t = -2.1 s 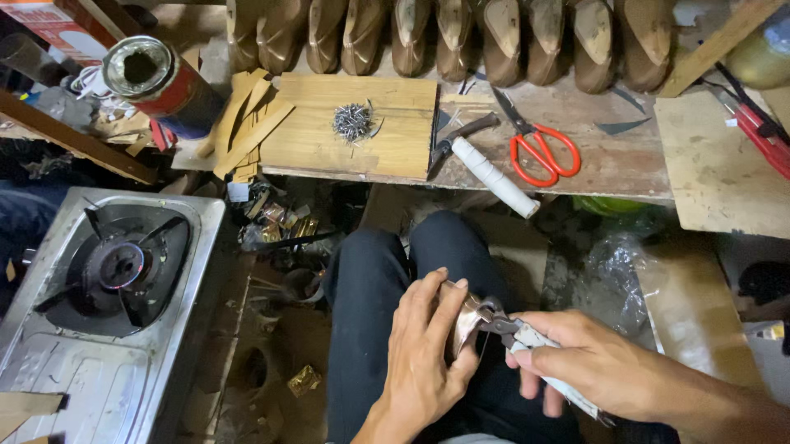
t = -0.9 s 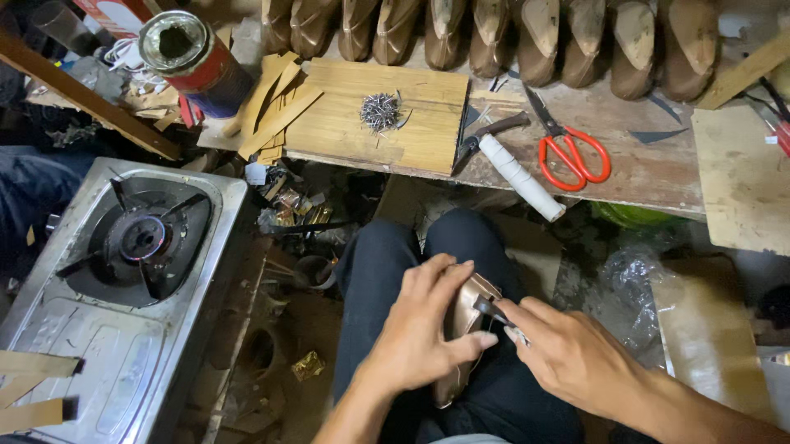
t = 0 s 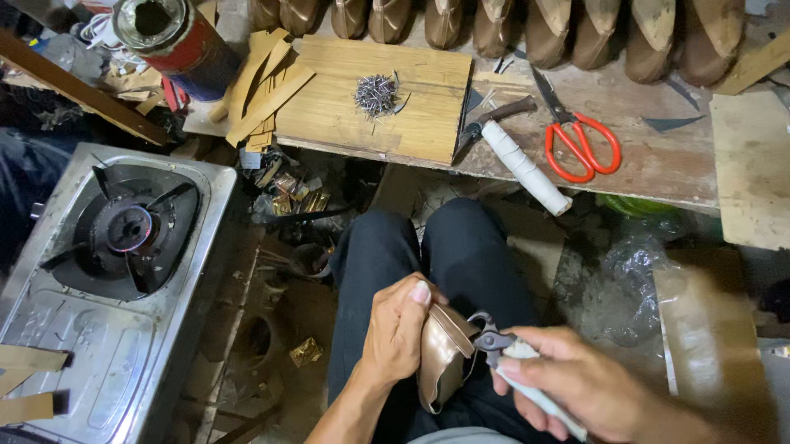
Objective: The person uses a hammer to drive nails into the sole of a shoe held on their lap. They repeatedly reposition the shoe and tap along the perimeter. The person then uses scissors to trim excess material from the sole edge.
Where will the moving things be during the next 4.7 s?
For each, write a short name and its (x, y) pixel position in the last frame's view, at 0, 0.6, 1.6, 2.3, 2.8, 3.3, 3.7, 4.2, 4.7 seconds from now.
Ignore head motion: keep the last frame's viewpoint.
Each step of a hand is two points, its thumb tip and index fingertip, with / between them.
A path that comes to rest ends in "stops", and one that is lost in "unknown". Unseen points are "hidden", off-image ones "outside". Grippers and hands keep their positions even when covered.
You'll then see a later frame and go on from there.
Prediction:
brown shoe on a wooden last: (443, 353) (452, 352) (520, 430) (455, 324) (144, 227) (71, 217) (73, 254) (427, 251) (437, 244)
metal pincers with white-wrapped handles: (513, 360) (515, 366) (579, 391) (544, 326) (507, 316) (500, 321) (492, 321) (479, 326) (446, 301)
left hand: (418, 285)/(438, 304) (436, 284)/(451, 301) outside/(498, 416) (450, 399)/(419, 307) (199, 278)/(154, 256) (95, 284)/(22, 228) (57, 286)/(58, 264) (385, 289)/(379, 256) (397, 286)/(396, 256)
right hand: (503, 366)/(497, 385) (510, 385)/(494, 347) (585, 440)/(548, 372) (534, 324)/(525, 287) (496, 323)/(490, 296) (485, 328)/(481, 327) (477, 328)/(474, 311) (476, 346)/(468, 338) (449, 318)/(442, 287)

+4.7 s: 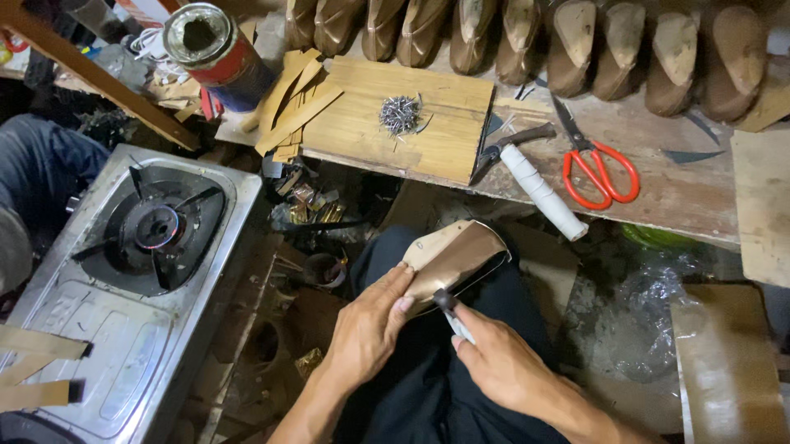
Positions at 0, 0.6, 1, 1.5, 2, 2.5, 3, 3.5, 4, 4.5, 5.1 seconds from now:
metal pincers with white-wrapped handles: (456, 319) (439, 305) (447, 310) (467, 301) (471, 293) (510, 304) (496, 276) (508, 293) (520, 297) (485, 287) (471, 305)
left hand: (407, 301)/(408, 270) (417, 281)/(423, 254) (426, 286)/(431, 259) (430, 282)/(434, 251) (442, 278)/(444, 242) (445, 286)/(447, 244) (444, 268)/(441, 256) (449, 270)/(446, 237) (445, 273)/(449, 234) (409, 282)/(409, 260) (419, 302)/(413, 250)
right hand: (457, 337)/(451, 305) (457, 329)/(445, 288) (474, 335)/(458, 290) (481, 321)/(463, 279) (490, 314)/(476, 271) (506, 311)/(497, 294) (514, 300)/(508, 256) (508, 308)/(507, 287) (499, 299)/(503, 293) (488, 306)/(495, 305) (468, 311)/(478, 304)

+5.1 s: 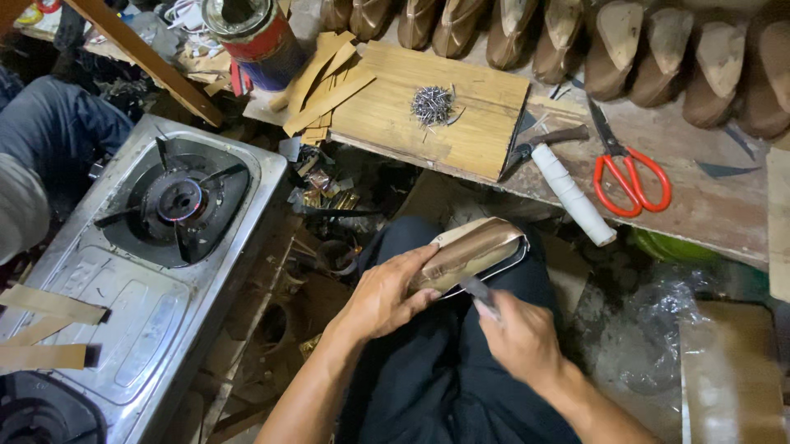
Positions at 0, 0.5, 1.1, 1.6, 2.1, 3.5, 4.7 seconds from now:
brown shoe on a wooden last: (467, 257) (467, 256) (471, 256) (495, 251) (469, 236) (482, 251) (481, 256)
metal pincers with white-wrapped handles: (485, 303) (497, 318) (484, 316) (454, 344) (456, 342) (466, 310) (492, 319)
left hand: (433, 296)/(432, 244) (433, 297)/(434, 243) (433, 297)/(434, 243) (495, 266)/(490, 220) (429, 259)/(426, 202) (451, 279)/(457, 241) (459, 278)/(472, 234)
right hand: (482, 309)/(492, 303) (484, 313)/(495, 296) (470, 312)/(476, 304) (464, 355)/(457, 329) (456, 347)/(455, 324) (471, 334)/(473, 293) (489, 317)/(482, 302)

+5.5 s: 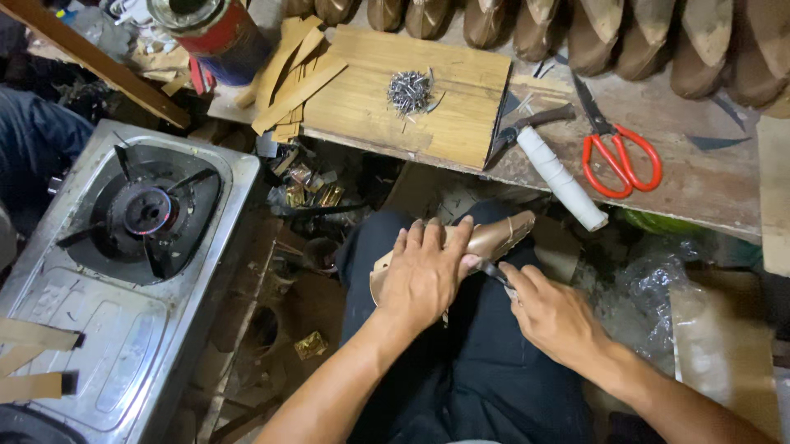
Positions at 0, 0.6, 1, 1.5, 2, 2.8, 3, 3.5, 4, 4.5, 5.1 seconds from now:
brown shoe on a wooden last: (474, 244) (478, 252) (477, 251) (455, 252) (461, 249) (452, 263) (439, 332) (476, 343) (483, 355) (487, 363) (489, 364)
metal pincers with white-wrapped handles: (502, 281) (532, 294) (516, 276) (508, 264) (464, 284) (531, 282) (540, 308) (523, 311) (512, 317) (528, 322) (513, 326)
left hand: (472, 261)/(468, 216) (457, 270)/(471, 214) (461, 268)/(472, 214) (389, 277)/(391, 248) (388, 272)/(397, 246) (406, 300)/(375, 243) (415, 320)/(408, 252) (482, 302)/(467, 236) (491, 326)/(483, 255) (493, 305)/(490, 257) (484, 299)/(495, 263)
right hand: (517, 303)/(511, 271) (518, 295)/(518, 281) (514, 283)/(517, 281) (504, 275)/(512, 278) (461, 290)/(473, 285) (519, 279)/(508, 288) (534, 314)/(519, 308) (527, 327)/(506, 292) (529, 339)/(513, 283) (530, 336)/(516, 303) (517, 345)/(520, 297)

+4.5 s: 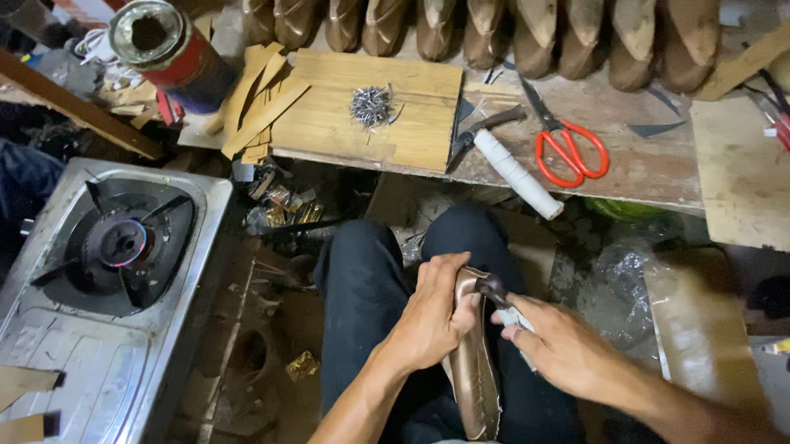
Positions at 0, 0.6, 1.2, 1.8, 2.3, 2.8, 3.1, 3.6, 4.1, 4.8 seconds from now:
brown shoe on a wooden last: (472, 358) (473, 358) (474, 361) (471, 365) (471, 368) (464, 352) (459, 348) (405, 279) (402, 274) (403, 286)
metal pincers with white-wrapped handles: (509, 314) (494, 320) (493, 319) (500, 328) (490, 324) (485, 319) (479, 322) (437, 326) (411, 330) (403, 375)
left hand: (472, 301)/(464, 255) (462, 295)/(470, 260) (468, 289)/(471, 269) (463, 290)/(465, 274) (451, 291)/(466, 274) (427, 262)/(452, 270) (422, 264)/(445, 271) (385, 297)/(379, 262) (386, 296)/(371, 261) (378, 308)/(378, 279)
right hand: (511, 328)/(495, 297) (501, 338)/(498, 292) (498, 340)/(495, 290) (496, 351)/(492, 315) (485, 333)/(499, 330) (496, 344)/(506, 329) (481, 338)/(493, 339) (441, 327)/(427, 313) (427, 318)/(416, 273) (417, 350)/(408, 300)

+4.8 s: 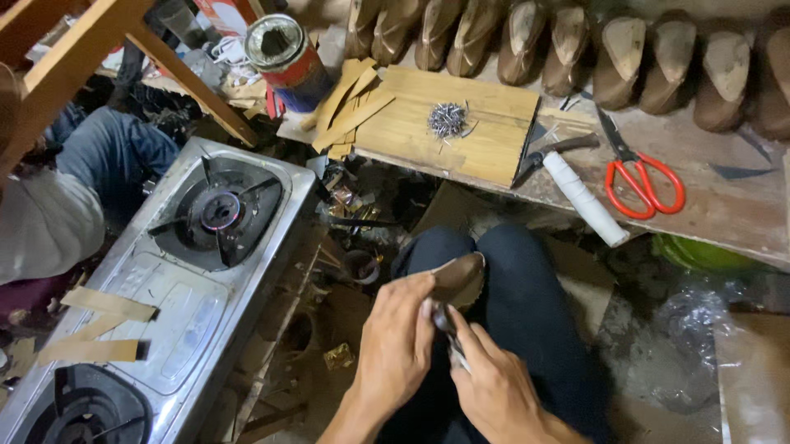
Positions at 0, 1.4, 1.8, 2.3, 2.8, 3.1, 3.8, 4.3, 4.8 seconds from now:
brown shoe on a wooden last: (452, 286) (483, 269) (483, 267) (490, 274) (488, 275) (490, 276) (485, 276) (484, 281) (490, 280)
metal pincers with white-wrapped handles: (453, 345) (494, 390) stops
hammer with white-wrapped handle: (576, 190) (576, 190) (567, 174) (494, 312) (498, 319) (472, 314) (479, 312) (538, 326) (530, 298)
left hand: (426, 303)/(430, 275) (445, 302)/(435, 259) (445, 303)/(434, 262) (453, 314)/(428, 263) (455, 315)/(432, 269) (451, 315)/(427, 264) (451, 317)/(423, 267) (448, 322)/(421, 270) (453, 318)/(431, 271)
right hand: (455, 353)/(453, 303) (543, 303)/(543, 273) (573, 196)/(581, 162) (497, 347)/(508, 341) (499, 358)/(498, 336) (482, 348)/(477, 318) (483, 346)/(483, 312) (493, 325)/(496, 303) (522, 328)/(530, 307)

